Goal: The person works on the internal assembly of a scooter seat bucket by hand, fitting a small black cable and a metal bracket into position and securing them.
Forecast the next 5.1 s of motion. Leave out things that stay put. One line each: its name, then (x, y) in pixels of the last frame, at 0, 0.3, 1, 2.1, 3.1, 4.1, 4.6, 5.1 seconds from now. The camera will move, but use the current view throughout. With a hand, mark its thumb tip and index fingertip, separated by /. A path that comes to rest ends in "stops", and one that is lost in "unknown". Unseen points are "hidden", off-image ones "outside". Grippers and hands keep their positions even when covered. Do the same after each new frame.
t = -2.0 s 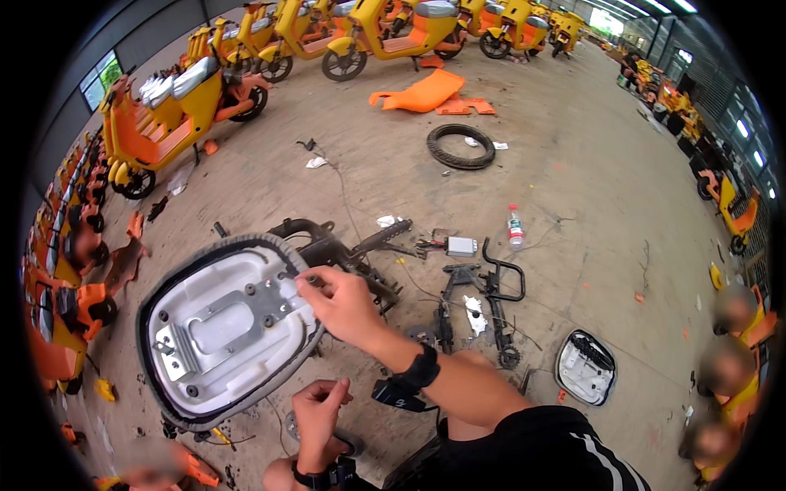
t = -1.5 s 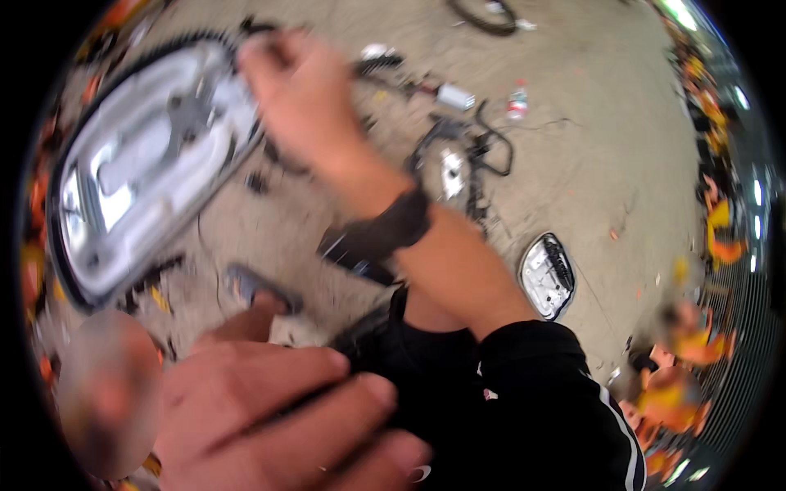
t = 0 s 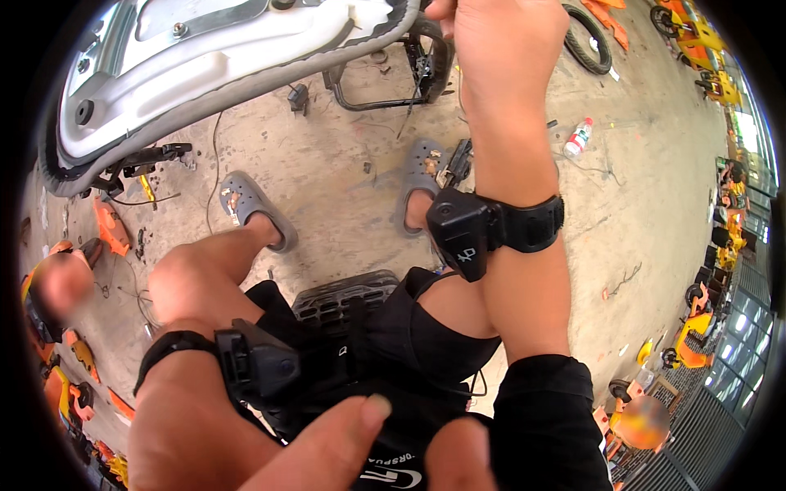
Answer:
scooter seat with white underside and metal bracket: (209, 49) (209, 49) (216, 24) (225, 26) (211, 29) (220, 14) (227, 12) (220, 12)
black L-shaped socket wrench: hidden hidden outside (379, 17) (320, 8) outside outside (403, 5)
left hand: (398, 488)/(383, 438) (443, 399)/(440, 379) (343, 88)/(368, 107) (330, 79)/(326, 87) (286, 71)/(310, 83) (352, 68)/(350, 76) (359, 72)/(358, 74) (362, 73)/(358, 76)
right hand: outside outside outside (413, 44)/(432, 46) (284, 61)/(291, 40) outside outside outside/(457, 11)

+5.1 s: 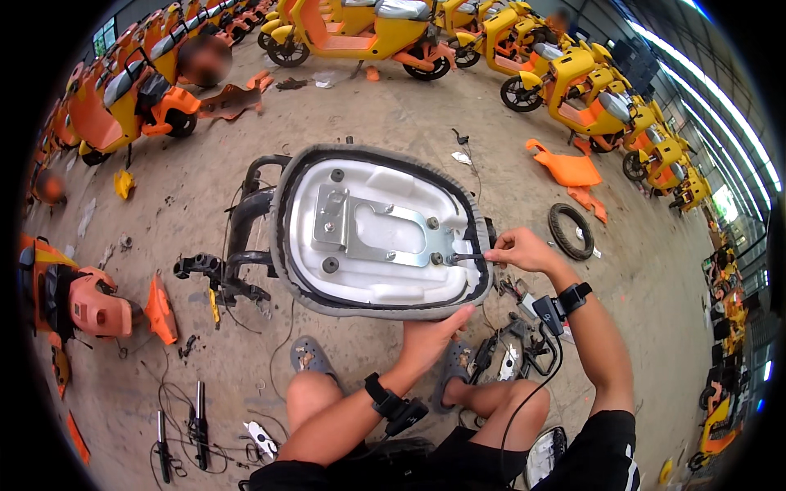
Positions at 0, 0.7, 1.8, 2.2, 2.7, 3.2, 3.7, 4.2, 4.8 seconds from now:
black L-shaped socket wrench: (473, 257) (469, 267) (472, 253) (466, 256) (457, 259) (472, 268) stops
left hand: (469, 306)/(463, 305) (470, 304)/(463, 300) (469, 304)/(460, 306) (466, 306)/(456, 307) (456, 300)/(442, 291) (451, 299)/(440, 294) (448, 299)/(438, 297) (439, 294)/(437, 298) (412, 292)/(419, 298)
right hand: (487, 257)/(499, 261) (469, 292)/(471, 263) (484, 258)/(480, 250) (478, 258)/(490, 251) (470, 266)/(488, 269) (488, 277)/(490, 273) (483, 290)/(478, 279) (481, 288)/(477, 283) (459, 291)/(457, 282)

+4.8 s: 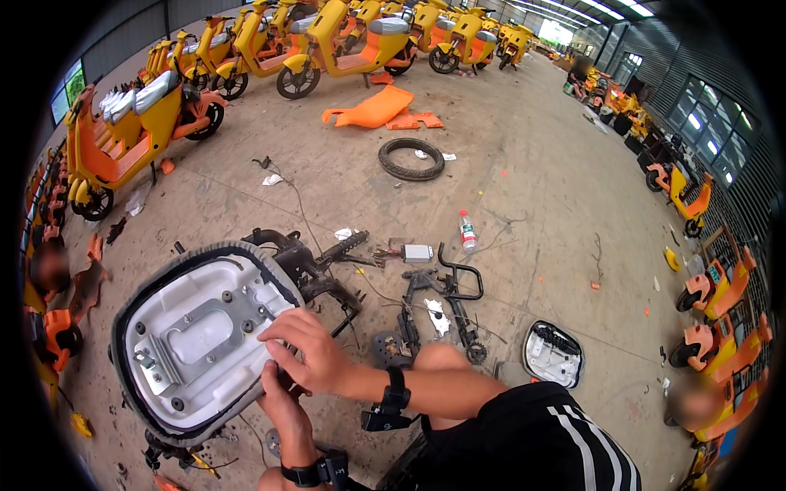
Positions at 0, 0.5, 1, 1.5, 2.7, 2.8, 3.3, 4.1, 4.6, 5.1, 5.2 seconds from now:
black L-shaped socket wrench: (270, 317) (282, 326) (284, 320) (283, 329) (286, 330) (280, 335) (266, 304) (287, 298) (276, 302) stops
left hand: (262, 363)/(278, 359) (265, 369)/(276, 351) (268, 374)/(273, 350) (292, 363)/(302, 369) (298, 361)/(324, 365) (303, 368)/(322, 367) (319, 350)/(330, 347) (291, 357)/(310, 356) (286, 362)/(295, 361) (280, 361)/(289, 361) (279, 361)/(289, 361)
right hand: (273, 347)/(267, 339) (248, 380)/(241, 373) (261, 383)/(250, 373) outside (331, 482)/(309, 480) (300, 423)/(296, 430) (277, 325)/(283, 316) (298, 302)/(289, 289) (292, 303)/(286, 295) (294, 304)/(285, 302) (294, 307)/(284, 303)

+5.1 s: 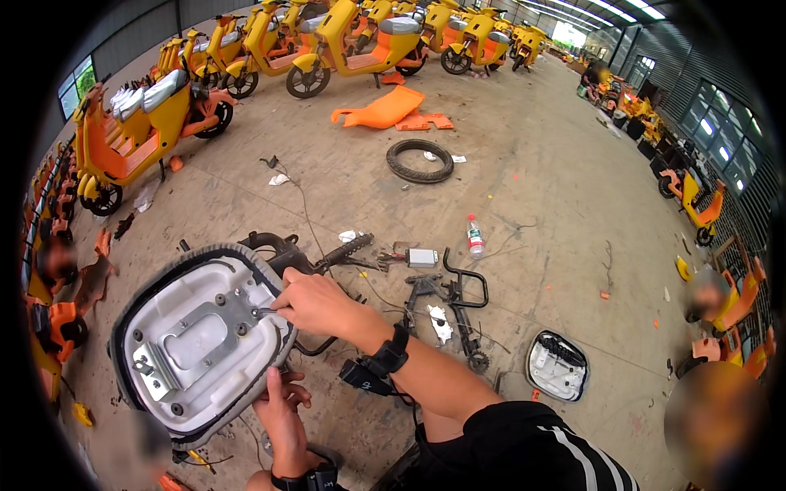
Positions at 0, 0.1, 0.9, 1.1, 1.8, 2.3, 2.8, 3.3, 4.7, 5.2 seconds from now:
black L-shaped socket wrench: (267, 311) (267, 311) (263, 318) (269, 325) (263, 287) (291, 292) (279, 298) (276, 314) (243, 327) (292, 289)
left hand: (269, 367)/(280, 367) (268, 367)/(280, 367) (272, 365)/(280, 363) (271, 366)/(280, 364) (281, 364)/(289, 359) (284, 364)/(295, 362) (278, 365)/(285, 361) (275, 363)/(284, 365) (279, 366)/(287, 364) (284, 364)/(292, 360)
right hand: (286, 310)/(277, 308) (286, 314)/(276, 309) (281, 339)/(273, 325) (284, 345)/(272, 330) (286, 300)/(279, 275) (308, 271)/(309, 278) (296, 284)/(314, 278) (295, 322)/(298, 309) (259, 339)/(256, 326) (307, 258)/(310, 266)

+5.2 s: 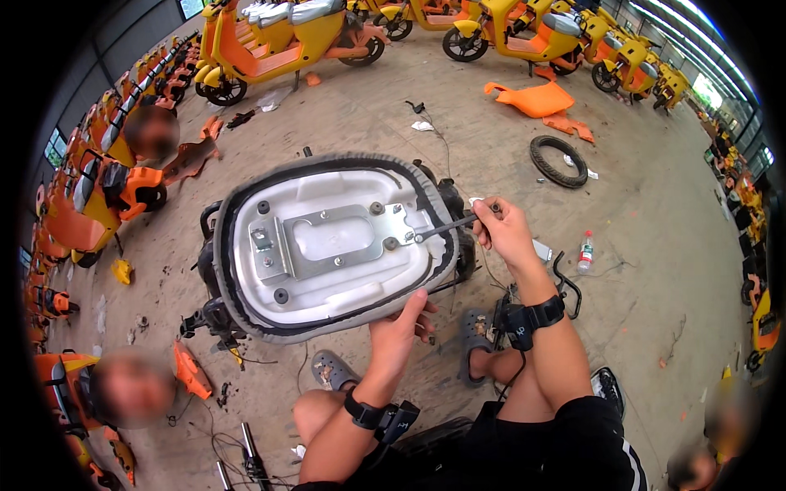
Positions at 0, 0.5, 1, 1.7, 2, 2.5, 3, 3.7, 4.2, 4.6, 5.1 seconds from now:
scooter seat with white underside and metal bracket: (333, 245) (334, 243) (335, 243) (337, 244) (335, 243) (349, 242) (336, 240) stops
black L-shaped socket wrench: (448, 226) (438, 226) (437, 231) (432, 237) (426, 242) (419, 248) (404, 269) (397, 285) (396, 282) hidden hidden
left hand: (422, 291)/(423, 291) (424, 291)/(424, 290) (423, 290)/(423, 289) (424, 288)/(423, 286) (420, 290)/(418, 286) (408, 288)/(409, 286) (400, 290)/(402, 289) (401, 295)/(401, 291) (404, 293)/(403, 288) (406, 290)/(404, 290) (404, 288)/(407, 293)
right hand: (477, 203)/(474, 212) (464, 211)/(472, 218) (464, 227)/(474, 219) (461, 256)/(452, 243) (448, 270)/(436, 255) (416, 273)/(415, 262) (402, 295)/(398, 282) (394, 315)/(393, 297) (393, 311)/(392, 296) (387, 309)/(388, 295) (375, 294)/(377, 283)

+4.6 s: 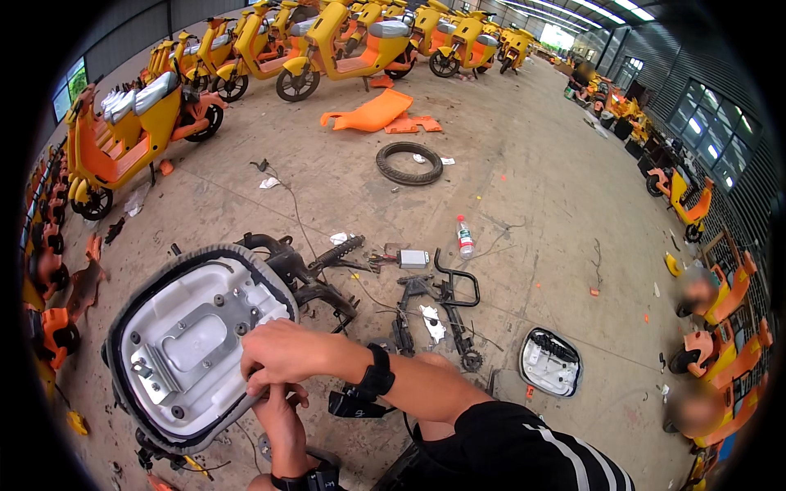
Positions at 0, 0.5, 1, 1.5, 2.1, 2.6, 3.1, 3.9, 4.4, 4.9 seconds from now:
black L-shaped socket wrench: hidden hidden hidden hidden (246, 321) (247, 312) (248, 303) (275, 260) (278, 269) (281, 276)
left hand: (273, 367)/(275, 365) (270, 366)/(280, 367) (272, 367)/(280, 368) (268, 367)/(281, 369) (266, 368)/(278, 364) (285, 358)/(292, 359) (292, 355)/(297, 349) (292, 347)/(301, 341) (294, 346)/(300, 337) (298, 347)/(304, 334)
right hand: (260, 393)/(259, 379) (243, 384)/(243, 372) unknown

